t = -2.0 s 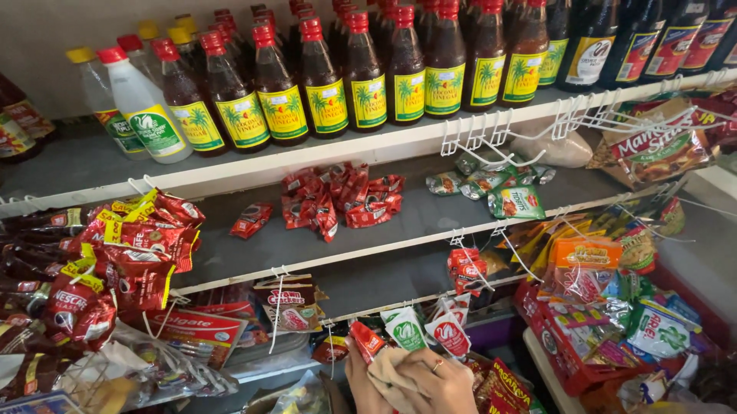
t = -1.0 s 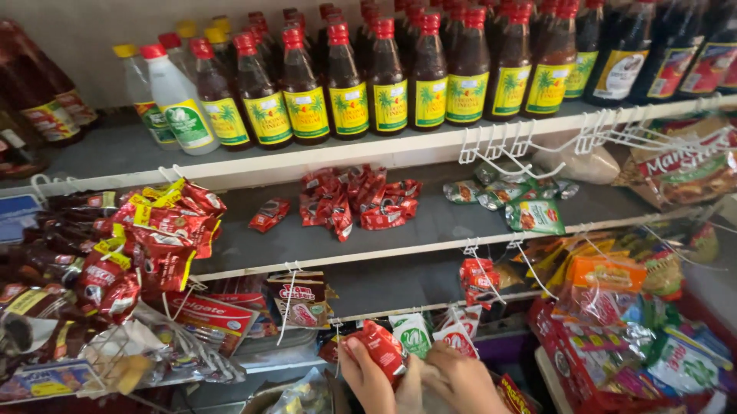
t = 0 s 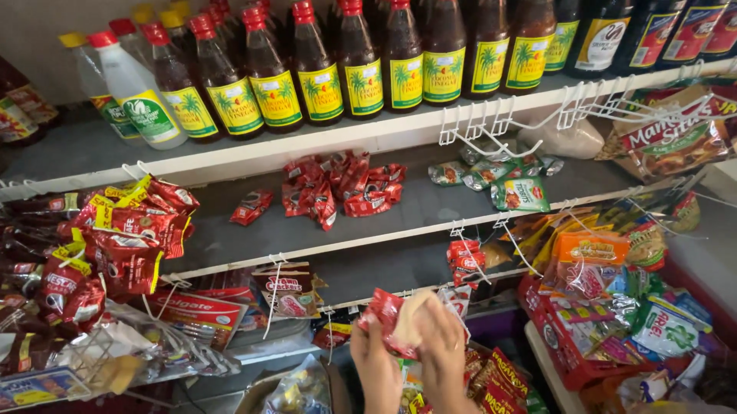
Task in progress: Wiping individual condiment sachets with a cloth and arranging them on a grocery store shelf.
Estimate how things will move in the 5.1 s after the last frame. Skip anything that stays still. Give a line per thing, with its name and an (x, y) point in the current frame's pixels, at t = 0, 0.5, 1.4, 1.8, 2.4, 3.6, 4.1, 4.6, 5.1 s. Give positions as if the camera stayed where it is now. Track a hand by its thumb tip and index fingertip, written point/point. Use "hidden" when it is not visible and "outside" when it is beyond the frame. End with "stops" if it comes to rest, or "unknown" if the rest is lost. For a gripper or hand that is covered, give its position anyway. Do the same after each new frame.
beige wiping cloth: (412, 319) (431, 353) (513, 346) (509, 339) (509, 338) (386, 218) (432, 277) (386, 319) (420, 313)
red sachet: (387, 319) (383, 320) (490, 312) (486, 303) (475, 273) stops
red sachet: (365, 204) (365, 204) (365, 204) (365, 204) (365, 204) (365, 210) (391, 260) (396, 298) (403, 346)
left hand: (370, 318)/(379, 314) (370, 318)/(367, 309) (478, 280)/(478, 281) (475, 274)/(472, 274) (488, 315)/(480, 302) (371, 211)/(361, 204) (370, 255)/(390, 253) (395, 321)/(395, 302) (398, 336)/(400, 313)
right hand: (422, 338)/(419, 317) (439, 345)/(435, 323) (509, 299)/(502, 300) (501, 290)/(496, 287) (510, 344)/(500, 315) (392, 196)/(391, 181) (448, 268)/(444, 247) (399, 338)/(387, 305) (436, 337)/(433, 313)

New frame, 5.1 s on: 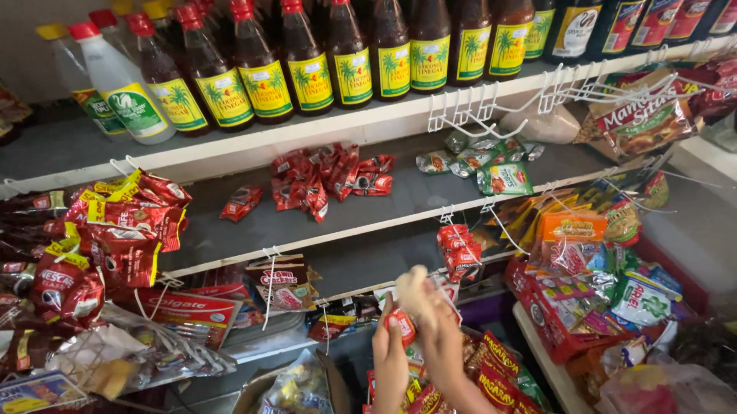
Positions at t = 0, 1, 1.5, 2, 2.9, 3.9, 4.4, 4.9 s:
beige wiping cloth: (415, 293) (402, 317) (410, 293) (406, 298) (426, 306) (416, 287) (371, 276) (416, 300)
red sachet: (398, 327) (362, 313) (379, 305) (370, 300) (378, 298) (363, 285) (370, 291) (378, 298)
left hand: (394, 317)/(394, 296) (349, 307)/(350, 313) (382, 294)/(393, 293) (382, 292)/(385, 294) (351, 277)/(367, 285) (333, 270)/(343, 264) (373, 291)/(378, 282) (351, 297)/(362, 295)
right hand: (431, 315)/(426, 293) (408, 324)/(404, 308) (408, 305)/(413, 295) (404, 311)/(401, 298) (427, 293)/(420, 290) (419, 317)/(411, 306) (388, 304)/(374, 279) (439, 287)/(432, 278)

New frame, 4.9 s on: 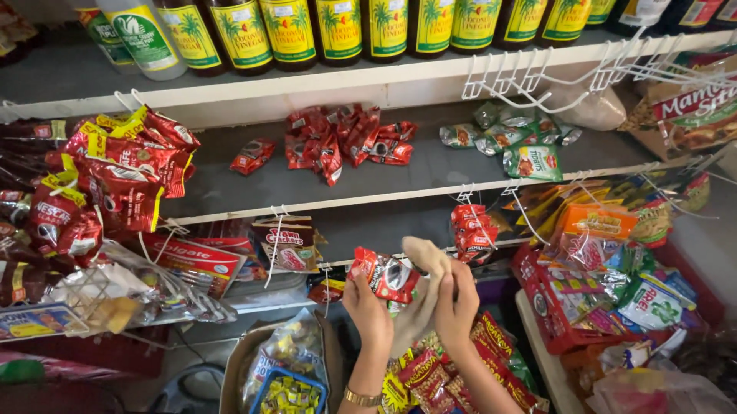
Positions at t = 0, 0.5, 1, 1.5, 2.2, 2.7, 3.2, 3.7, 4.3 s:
beige wiping cloth: (424, 282) (414, 256) (433, 295) (395, 275) (417, 287) (462, 309) (524, 330) (512, 318) (500, 317)
red sachet: (385, 276) (403, 278) (406, 305) (400, 296) (393, 285) (437, 285) (491, 282) (483, 270) (478, 247)
left hand: (356, 270)/(368, 269) (422, 304)/(413, 268) (395, 279)/(400, 278) (394, 289)/(403, 290) (362, 276)/(377, 266) (420, 286)/(429, 276) (481, 264)/(479, 249) (472, 252)/(471, 246) (461, 238)/(462, 237)
right hand: (449, 272)/(443, 261) (420, 267)/(410, 253) (424, 277)/(425, 266) (403, 279)/(398, 256) (431, 290)/(431, 264) (440, 308)/(447, 281) (520, 266)/(514, 262) (507, 251)/(504, 247) (500, 252)/(498, 245)

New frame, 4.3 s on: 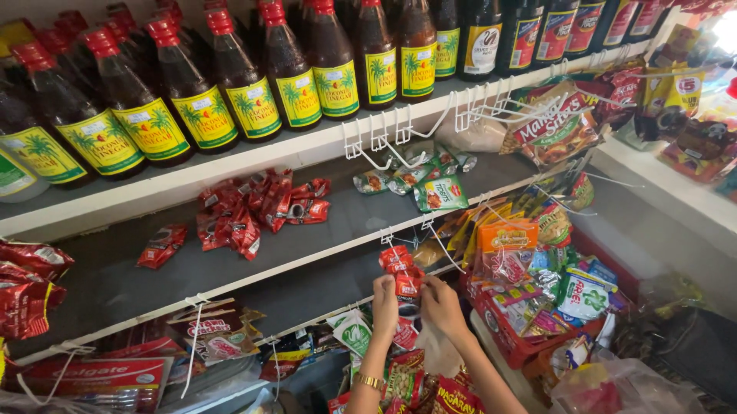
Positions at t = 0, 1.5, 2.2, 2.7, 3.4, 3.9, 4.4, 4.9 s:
beige wiping cloth: (438, 351) (430, 322) (421, 309) (409, 290) (359, 328) (277, 274) (291, 303) (322, 317)
red sachet: (407, 283) (399, 276) (397, 268) (392, 255) (397, 272) stops
red sachet: (245, 237) (245, 237) (245, 237) (245, 237) (245, 237) (239, 249) (270, 256) (295, 337)
left hand: (390, 278)/(392, 276) (385, 262)/(384, 261) (384, 263)/(384, 253) (389, 266)/(386, 254) (342, 279)/(344, 275) (228, 242)/(228, 241) (256, 256)/(256, 252) (274, 327)/(288, 321)
right hand: (424, 285)/(421, 279) (407, 273)/(411, 265) (401, 265)/(403, 250) (393, 254)/(397, 246) (366, 326)/(351, 299) (276, 229)/(282, 211) (282, 255)/(282, 242) (333, 327)/(336, 270)

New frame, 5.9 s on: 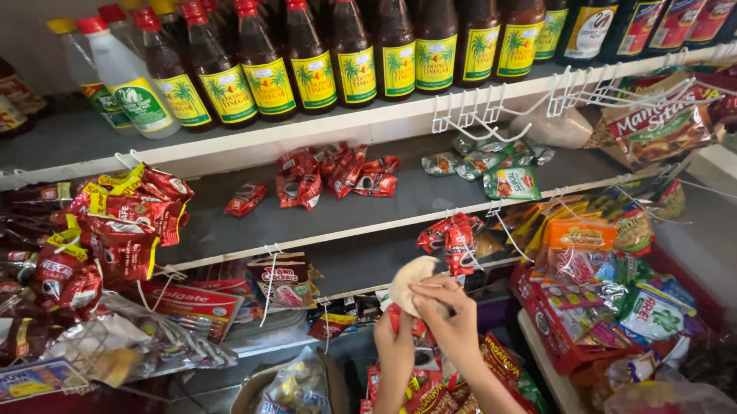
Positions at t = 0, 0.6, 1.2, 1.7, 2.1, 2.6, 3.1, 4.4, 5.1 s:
beige wiping cloth: (411, 283) (425, 294) (416, 305) (412, 316) (374, 284) (403, 311) (401, 299) (381, 298) (425, 339)
red sachet: (405, 322) (407, 325) (384, 312) (359, 299) (363, 302) (368, 305) (387, 316) hidden (370, 313)
left hand: (404, 308)/(410, 311) (394, 304)/(401, 318) (350, 287)/(368, 299) (318, 282)/(337, 282) (374, 303)/(384, 295) (337, 310)/(360, 306) (379, 318)/(385, 297) (370, 313)/(383, 294) (336, 323)/(342, 295)
right hand: (418, 303)/(413, 287) (422, 306)/(425, 296) (420, 316)/(416, 301) (413, 338)/(407, 324) (389, 335)/(377, 301) (416, 318)/(413, 293) (398, 338)/(398, 303) (400, 322)/(393, 294) (438, 298)/(432, 301)

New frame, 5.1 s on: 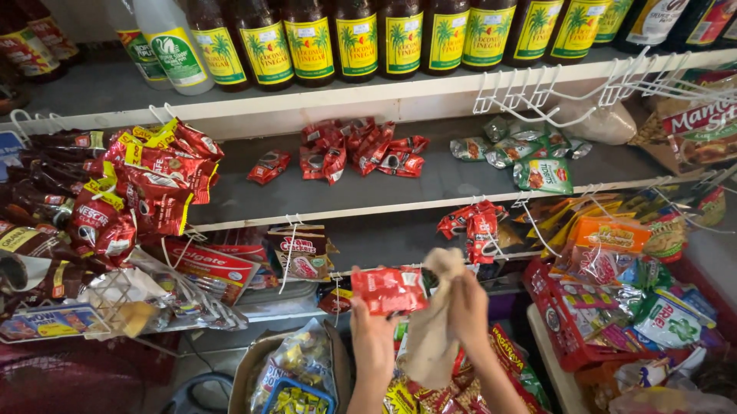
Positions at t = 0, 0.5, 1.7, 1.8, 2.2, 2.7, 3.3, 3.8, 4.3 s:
beige wiping cloth: (435, 322) (423, 289) (412, 294) (412, 288) (422, 313) (504, 346) (527, 336) (553, 315) (548, 294)
red sachet: (389, 291) (396, 298) (389, 274) (388, 277) (387, 279) (487, 285) (501, 274) (494, 256) (483, 233)
left hand: (351, 297)/(358, 270) (358, 296)/(379, 272) (378, 286)/(389, 273) (383, 287)/(390, 272) (374, 278)/(379, 271) (486, 282)/(481, 280) (498, 263)/(494, 261) (473, 252)/(475, 245) (464, 240)/(462, 218)
right hand: (452, 282)/(446, 285) (439, 283)/(431, 271) (405, 303)/(412, 276) (406, 291)/(413, 270) (416, 317)/(428, 281) (498, 293)/(502, 281) (514, 271)/(518, 265) (510, 258)/(518, 250) (502, 244)/(508, 235)

